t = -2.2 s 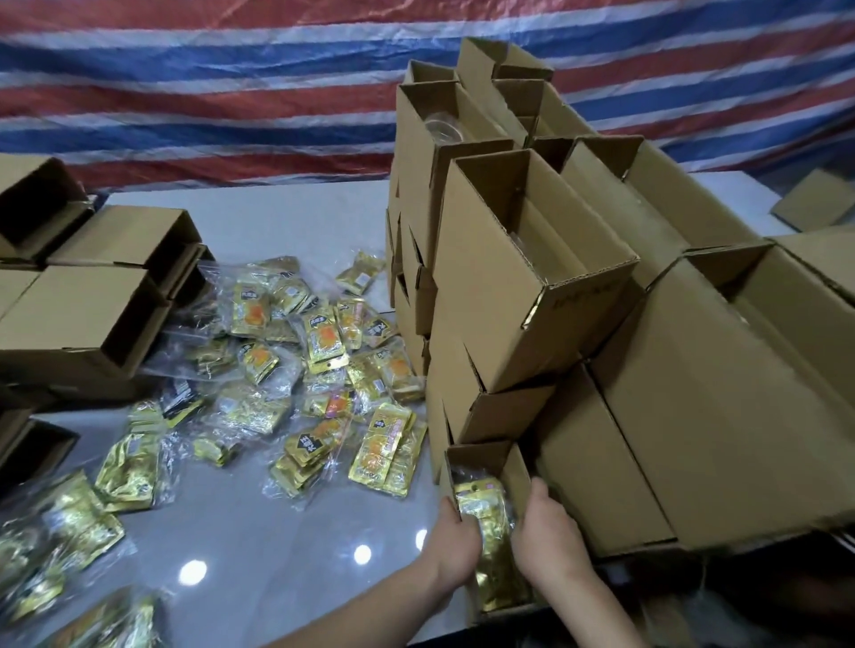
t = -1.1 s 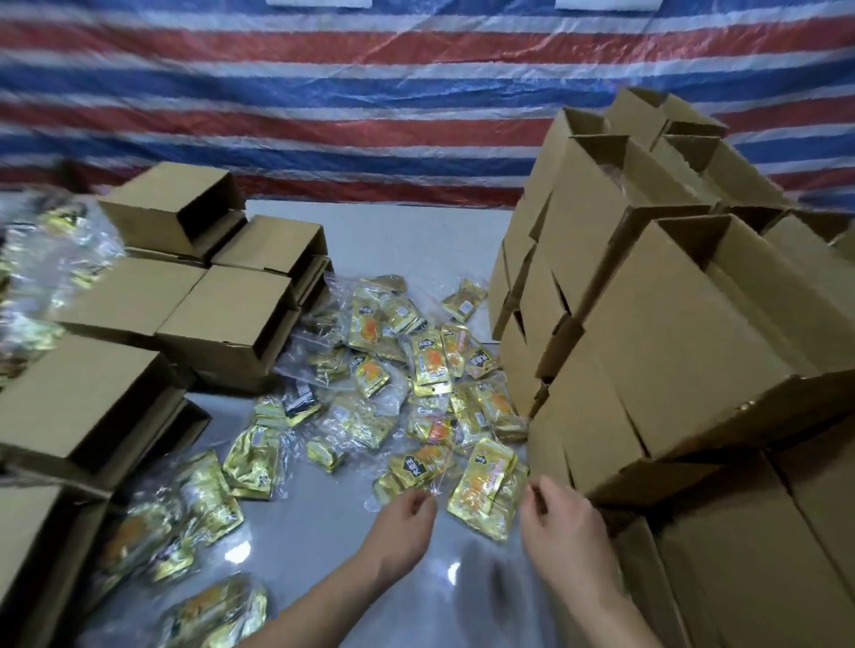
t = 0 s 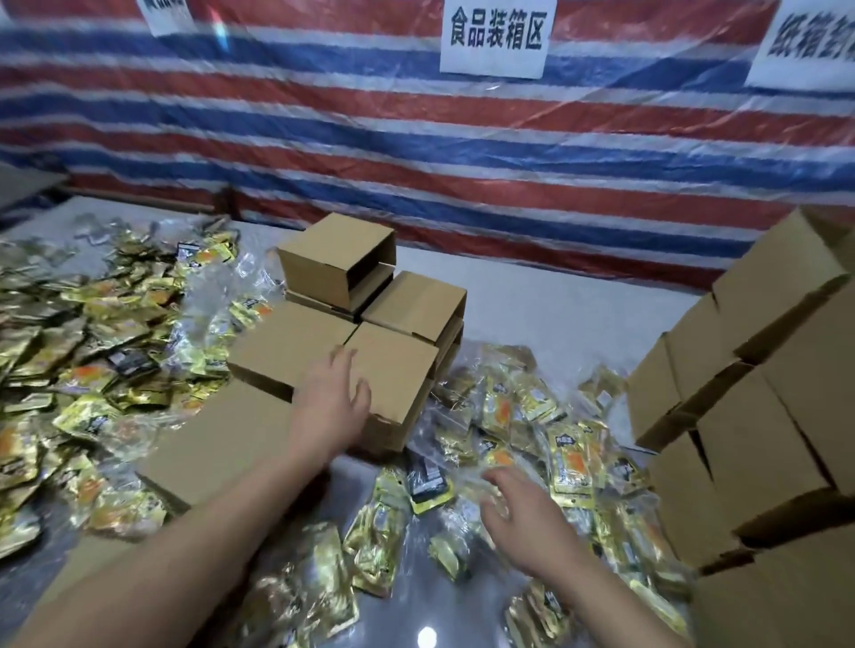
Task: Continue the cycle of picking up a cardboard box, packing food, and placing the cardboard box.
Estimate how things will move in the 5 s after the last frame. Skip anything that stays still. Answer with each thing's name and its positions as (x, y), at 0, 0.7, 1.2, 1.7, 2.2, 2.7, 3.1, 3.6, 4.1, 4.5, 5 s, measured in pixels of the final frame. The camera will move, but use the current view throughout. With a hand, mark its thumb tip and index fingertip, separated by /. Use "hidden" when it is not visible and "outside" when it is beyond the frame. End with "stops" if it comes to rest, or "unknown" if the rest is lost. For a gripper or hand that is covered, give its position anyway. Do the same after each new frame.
small open cardboard box: (337, 257) (349, 246) (450, 229) (620, 391) outside outside outside outside outside outside outside
clear bag of gold snack packets: (537, 615) (537, 615) (537, 615) (537, 615) (537, 615) (537, 615) (532, 598) (561, 584) (605, 537) (619, 528) (597, 601)
left hand: (362, 380)/(350, 351) (343, 256)/(338, 248) (398, 134)/(409, 157) (584, 296)/(592, 300) (512, 590)/(508, 602) (506, 597)/(493, 613) (569, 572)/(560, 538) (563, 615)/(557, 535) (638, 541)/(601, 492) (636, 476)/(622, 452) (499, 645)/(488, 638)
right hand: (479, 498)/(477, 467) (464, 273)/(476, 242) (492, 177)/(487, 163) (695, 329)/(698, 341) (582, 634)/(582, 634) (563, 640)/(562, 636) (637, 601)/(627, 620) (665, 621)/outside (647, 522)/(611, 520) (640, 469)/(586, 463) (582, 580)/(554, 571)

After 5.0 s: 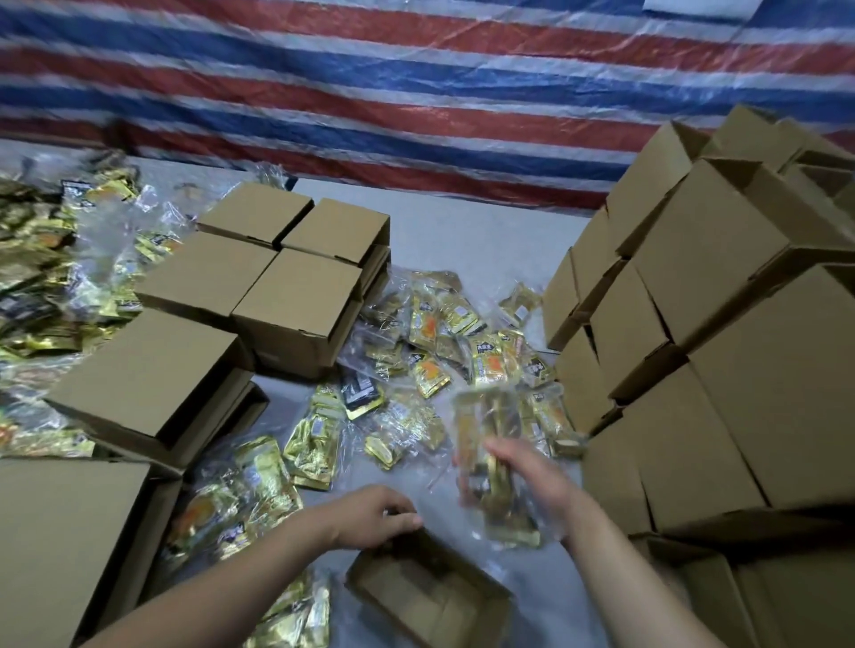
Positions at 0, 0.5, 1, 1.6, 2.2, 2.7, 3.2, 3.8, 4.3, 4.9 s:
small open cardboard box: (430, 588) (446, 544) (449, 534) (457, 542) stops
clear bag of gold snack packets: (494, 465) (419, 537) (420, 537) (450, 533) (448, 552) (448, 552) (448, 552) (448, 552) (448, 552) hidden
clear bag of gold snack packets: (535, 480) (535, 480) (535, 480) (535, 480) (535, 480) (549, 487) (554, 467) (540, 366) (478, 451) (429, 530)
left hand: (421, 521)/(415, 521) (418, 475)/(406, 503) (418, 469)/(408, 491) (426, 477)/(420, 497) (490, 428)/(490, 431) (524, 516)/(510, 490) (539, 496)/(519, 475) (523, 345)/(508, 358) (432, 474)/(427, 451) (413, 474)/(413, 491)
right hand: (474, 442)/(458, 447) (415, 557)/(415, 530) (422, 542)/(429, 556) (399, 536)/(391, 538) (546, 449)/(526, 449) (592, 462)/(577, 452) (588, 470)/(580, 474) (551, 351)/(507, 347) (460, 483)/(464, 443) (425, 566)/(428, 510)

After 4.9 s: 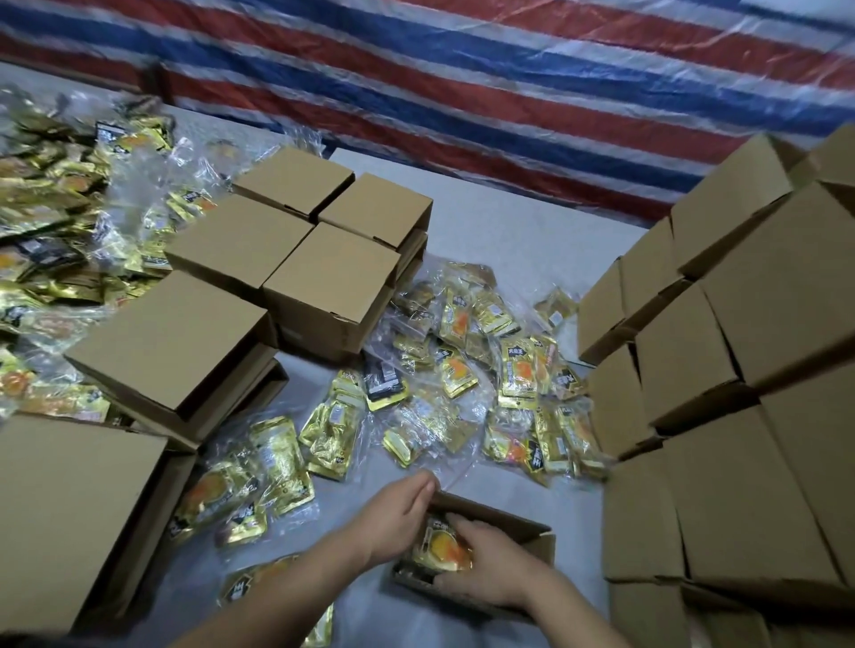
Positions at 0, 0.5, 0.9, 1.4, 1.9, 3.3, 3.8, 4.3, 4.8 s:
small open cardboard box: (474, 554) (464, 554) (477, 544) (506, 563) (537, 537) outside outside outside outside
clear bag of gold snack packets: (448, 548) (435, 551) (448, 538) (507, 562) (542, 538) outside outside outside hidden
left hand: (433, 483)/(430, 500) (424, 481)/(423, 497) (437, 475)/(436, 493) (492, 472)/(491, 462) (527, 528)/(509, 558) outside outside outside (476, 471)/(465, 459)
right hand: (436, 582)/(441, 519) (424, 533)/(433, 561) (446, 531)/(447, 551) (539, 531)/(537, 535) (571, 530)/(571, 540) outside outside outside (542, 468)/(539, 430)

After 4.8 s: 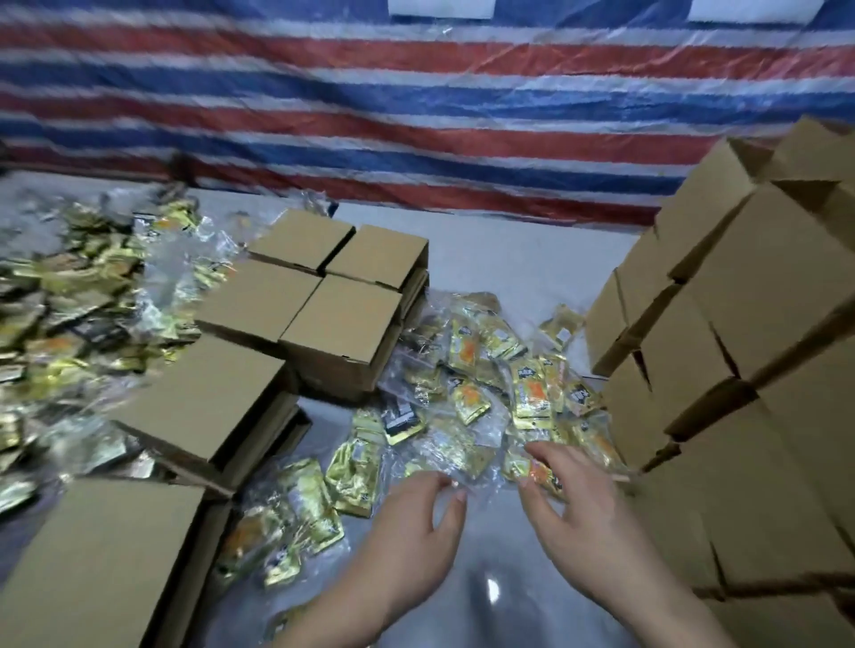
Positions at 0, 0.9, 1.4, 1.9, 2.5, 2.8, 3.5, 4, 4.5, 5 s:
small open cardboard box: (203, 398) (202, 399) (394, 457) (476, 570) (473, 576) (473, 584) (462, 601) (462, 601) (459, 564) (474, 565)
clear bag of gold snack packets: (287, 623) (287, 623) (287, 623) (301, 636) outside (330, 628) (444, 410) (512, 499) (450, 562) (451, 580)
left hand: (462, 485)/(456, 476) (200, 416)/(202, 377) (374, 405)/(357, 407) (477, 513)/(454, 514) outside/(334, 578) outside/(339, 571) (453, 389)/(449, 379) (451, 507)/(444, 469) (414, 520)/(424, 516) (421, 526)/(427, 523)
right hand: (518, 473)/(516, 438) (288, 402)/(296, 366) (415, 409)/(427, 410) (518, 529)/(519, 534) (484, 515)/(484, 501) (479, 514)/(483, 501) (425, 443)/(425, 406) (488, 537)/(494, 468) (468, 605)/(451, 580) (474, 602)/(449, 552)

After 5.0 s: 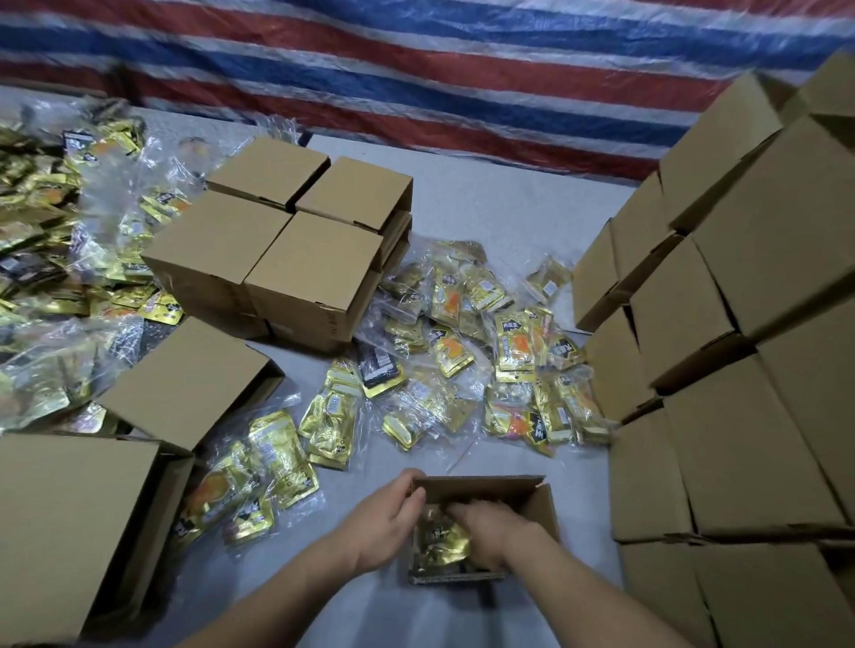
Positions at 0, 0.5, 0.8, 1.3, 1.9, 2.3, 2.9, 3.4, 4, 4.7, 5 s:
small open cardboard box: (481, 529) (481, 529) (488, 520) (482, 530) (476, 538) (478, 538) (479, 543) (479, 543) (481, 531) (483, 537) (496, 538)
clear bag of gold snack packets: (216, 488) (216, 488) (216, 488) (216, 488) (215, 501) (226, 500) (344, 430) (482, 405) (459, 528) (465, 530) (459, 537)
left hand: (422, 486)/(429, 484) (431, 476)/(438, 480) (436, 474)/(438, 478) (282, 469)/(253, 423) (277, 473)/(267, 465) (279, 458)/(273, 471) (329, 321)/(345, 346) (471, 333)/(448, 312) (434, 491)/(440, 480) (435, 478)/(442, 481) (450, 473)/(456, 481)
right hand: (471, 560)/(446, 510) (454, 538)/(466, 544) (446, 515)/(451, 521) (467, 486)/(465, 508) (471, 483)/(463, 496) (473, 482)/(461, 492) (336, 439)/(343, 398) (482, 391)/(442, 382) (494, 535)/(454, 504) (451, 546)/(459, 553) (458, 519)/(463, 535)

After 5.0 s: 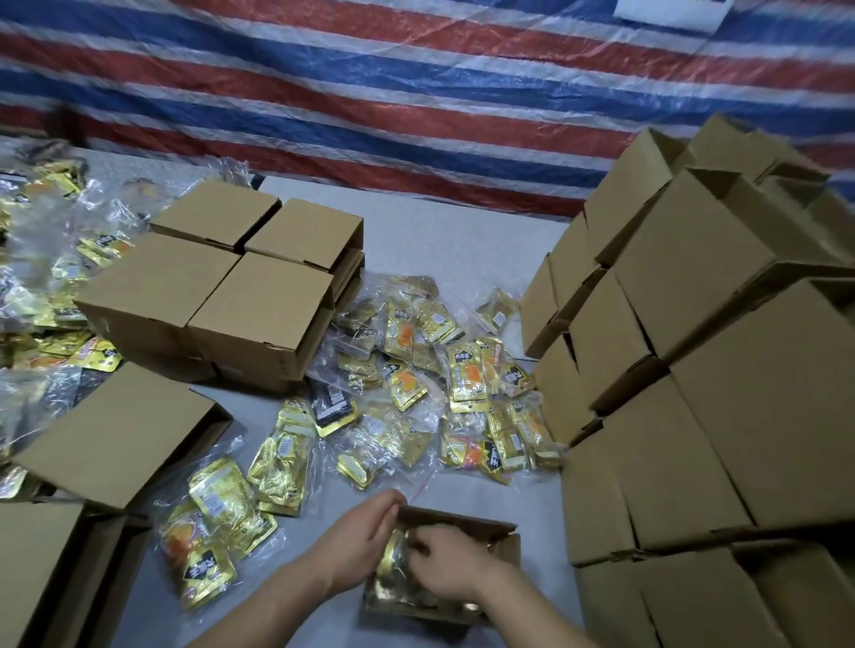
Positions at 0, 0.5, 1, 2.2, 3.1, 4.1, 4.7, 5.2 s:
small open cardboard box: (444, 565) (447, 553) (474, 517) outside outside outside outside outside
clear bag of gold snack packets: (407, 568) (442, 559) (477, 526) outside outside outside hidden hidden
left hand: (400, 502)/(407, 510) (413, 487)/(422, 497) (443, 487)/(404, 457) outside outside outside (790, 586)/(741, 470) (447, 499)/(448, 461)
right hand: (409, 550)/(415, 566) (474, 529)/(470, 478) (519, 523)/(513, 507) outside outside outside outside (491, 487)/(492, 474)

